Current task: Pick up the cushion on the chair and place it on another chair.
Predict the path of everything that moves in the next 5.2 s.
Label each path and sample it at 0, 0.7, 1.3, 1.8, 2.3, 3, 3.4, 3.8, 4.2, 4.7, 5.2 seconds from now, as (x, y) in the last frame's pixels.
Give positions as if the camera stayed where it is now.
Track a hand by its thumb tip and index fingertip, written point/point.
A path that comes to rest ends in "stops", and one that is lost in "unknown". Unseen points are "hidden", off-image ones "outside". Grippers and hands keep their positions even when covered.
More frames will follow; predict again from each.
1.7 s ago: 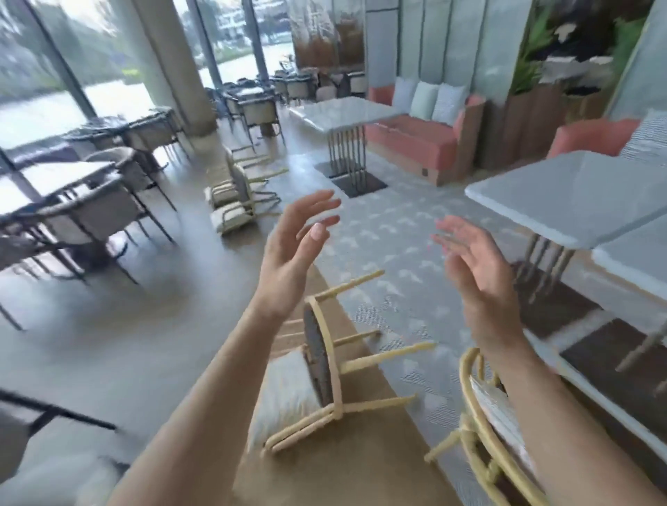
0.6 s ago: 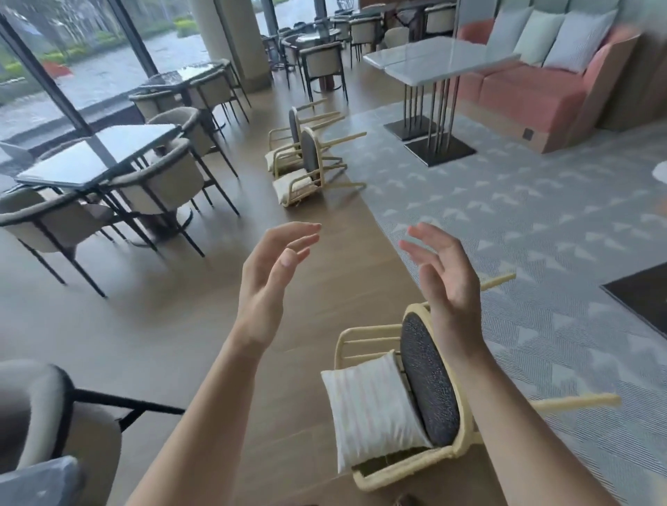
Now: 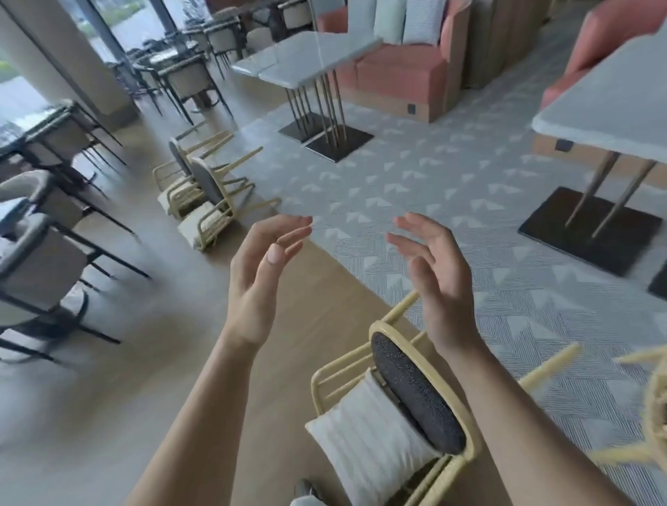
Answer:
wooden armchair with striped cushion: (401, 412) (401, 412) (401, 412) (401, 405) (403, 405) (480, 310) (515, 271) (520, 267) (493, 111) hidden hidden
left hand: (281, 230)/(298, 218) (328, 248)/(355, 247) (359, 371)/(371, 369) (367, 413)/(374, 390) (364, 405)/(371, 385) (439, 301)/(433, 284) (488, 252)/(486, 244) (500, 242)/(505, 234) (449, 28)/(455, 18) outside outside
right hand: (412, 245)/(398, 221) (388, 329)/(433, 314) (391, 418)/(404, 413) (392, 447)/(422, 454) (395, 445)/(414, 457) (491, 349)/(491, 361) (550, 296)/(544, 313) (550, 283)/(558, 299) (537, 35)/(552, 32) (156, 4)/outside (54, 65)/(58, 56)

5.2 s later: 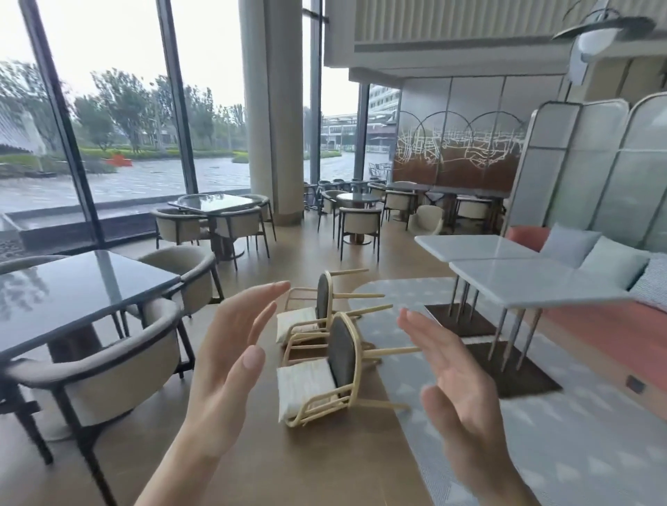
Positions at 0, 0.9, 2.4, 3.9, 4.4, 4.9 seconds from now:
wooden armchair with striped cushion: (333, 376) (333, 376) (333, 376) (352, 362) (385, 337) (399, 336)
left hand: (261, 326)/(276, 278) (211, 197)/(223, 192) (311, 282)/(319, 284) (322, 334)/(329, 330) (369, 299)/(370, 305) (389, 298)/(390, 303)
right hand: (418, 374)/(401, 313) (249, 207)/(266, 205) (324, 292)/(336, 302) (334, 352)/(346, 361) (382, 325)/(388, 340) (400, 321)/(402, 332)

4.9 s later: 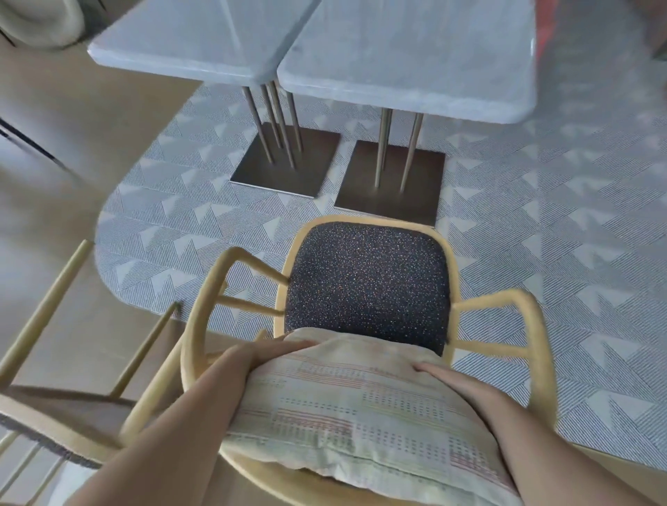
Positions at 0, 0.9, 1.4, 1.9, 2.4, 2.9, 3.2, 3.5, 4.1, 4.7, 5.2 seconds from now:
wooden armchair with striped cushion: (365, 339) (412, 320) stops
wooden armchair with striped cushion: (57, 438) (57, 438) (57, 438) (57, 438) (57, 438) (57, 438) (57, 438) (57, 438) (107, 450) (51, 348) (101, 260)
right hand: (409, 365)/(419, 369) (361, 179)/(340, 105) unknown

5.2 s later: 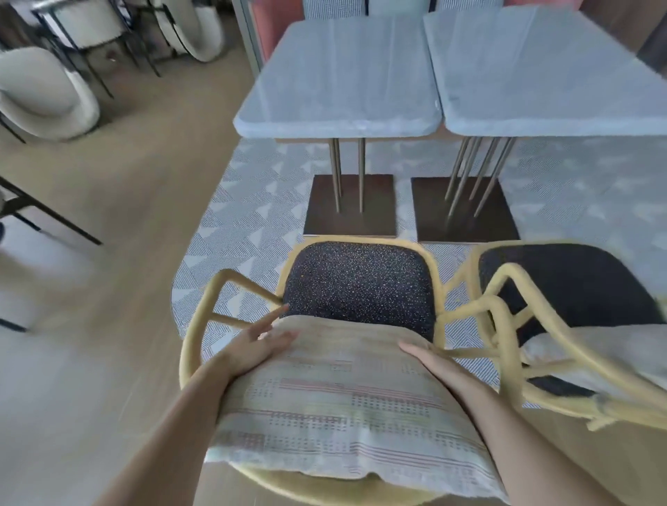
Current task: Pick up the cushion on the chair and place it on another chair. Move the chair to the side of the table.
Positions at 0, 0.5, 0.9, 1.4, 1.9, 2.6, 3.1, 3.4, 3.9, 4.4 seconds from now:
wooden armchair with striped cushion: (356, 329) (352, 312) (352, 312) (352, 312) (351, 314) (333, 262) (318, 230) (319, 231) (331, 220) (332, 206)
left hand: (297, 330)/(290, 303) (308, 262)/(306, 247) (255, 125)/(250, 91) (323, 281)/(304, 211) (330, 415)/(330, 390) (309, 314)/(304, 311) (292, 271)/(286, 268) (293, 271)/(287, 268) (309, 255)/(303, 253) (324, 239)/(317, 236)
right hand: (395, 345)/(406, 347) (393, 270)/(407, 251) (364, 163)/(392, 103) (375, 290)/(403, 220) (336, 421)/(353, 383) (343, 312)/(336, 306) (322, 265)/(316, 263) (324, 260)/(315, 259) (338, 247)/(331, 246) (328, 237)/(330, 225)

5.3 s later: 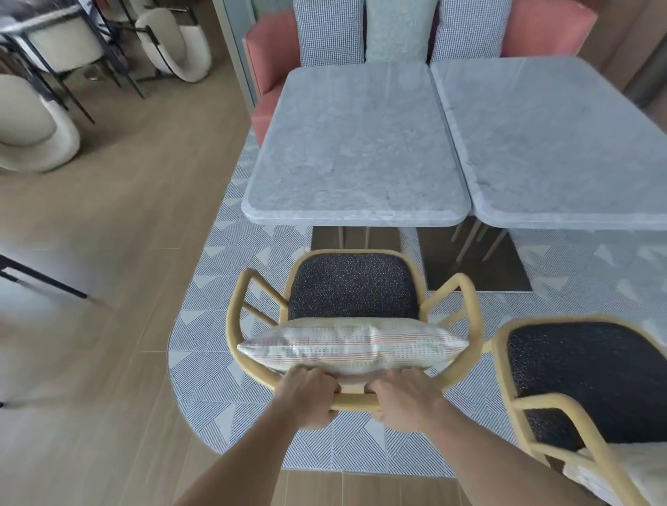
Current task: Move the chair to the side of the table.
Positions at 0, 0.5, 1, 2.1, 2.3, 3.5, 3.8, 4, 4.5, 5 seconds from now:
wooden armchair with striped cushion: (589, 407) (589, 407) (589, 407) (589, 407) (589, 407) (588, 417) (573, 406) (563, 392) (538, 353) (529, 332)
wooden armchair with striped cushion: (354, 323) (352, 334) (352, 333) (332, 339) stops
left hand: (332, 400)/(330, 388) (330, 419)/(326, 409) (344, 431)/(335, 412) unknown
right hand: (376, 405)/(372, 391) (371, 425)/(371, 414) (353, 432)/(364, 413) unknown

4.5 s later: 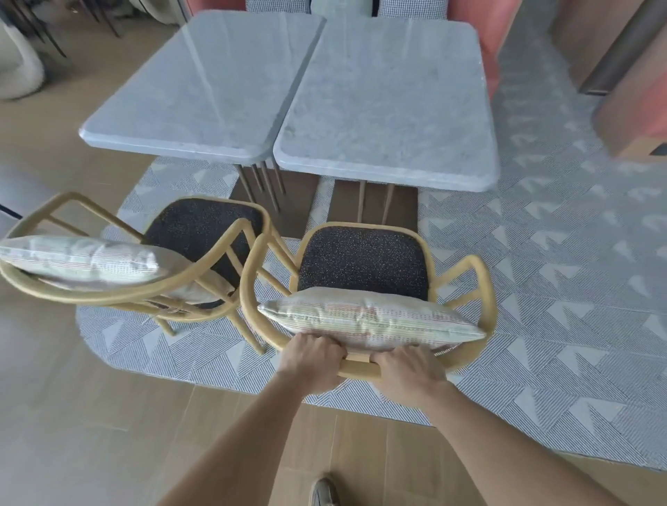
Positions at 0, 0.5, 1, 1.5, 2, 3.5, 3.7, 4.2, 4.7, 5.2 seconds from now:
wooden armchair with striped cushion: (365, 300) (363, 278) (369, 262) (369, 264) (371, 276) (368, 295) (366, 284) (368, 283) (374, 289) (374, 289)
left hand: (338, 365)/(336, 353) (329, 330)/(325, 320) (344, 309)/(341, 300) (344, 313)/(341, 303) (342, 331)/(339, 320) (331, 352)/(335, 340) (329, 341)/(333, 328) (336, 340)/(339, 328) (339, 283)/(336, 276) unknown
right hand: (381, 368)/(372, 356) (366, 331)/(359, 323) (381, 309)/(376, 304) (379, 316)/(377, 306) (380, 332)/(375, 325) (382, 359)/(374, 351) (378, 344)/(368, 334) (381, 343)/(373, 335) (381, 314)/(382, 297) unknown

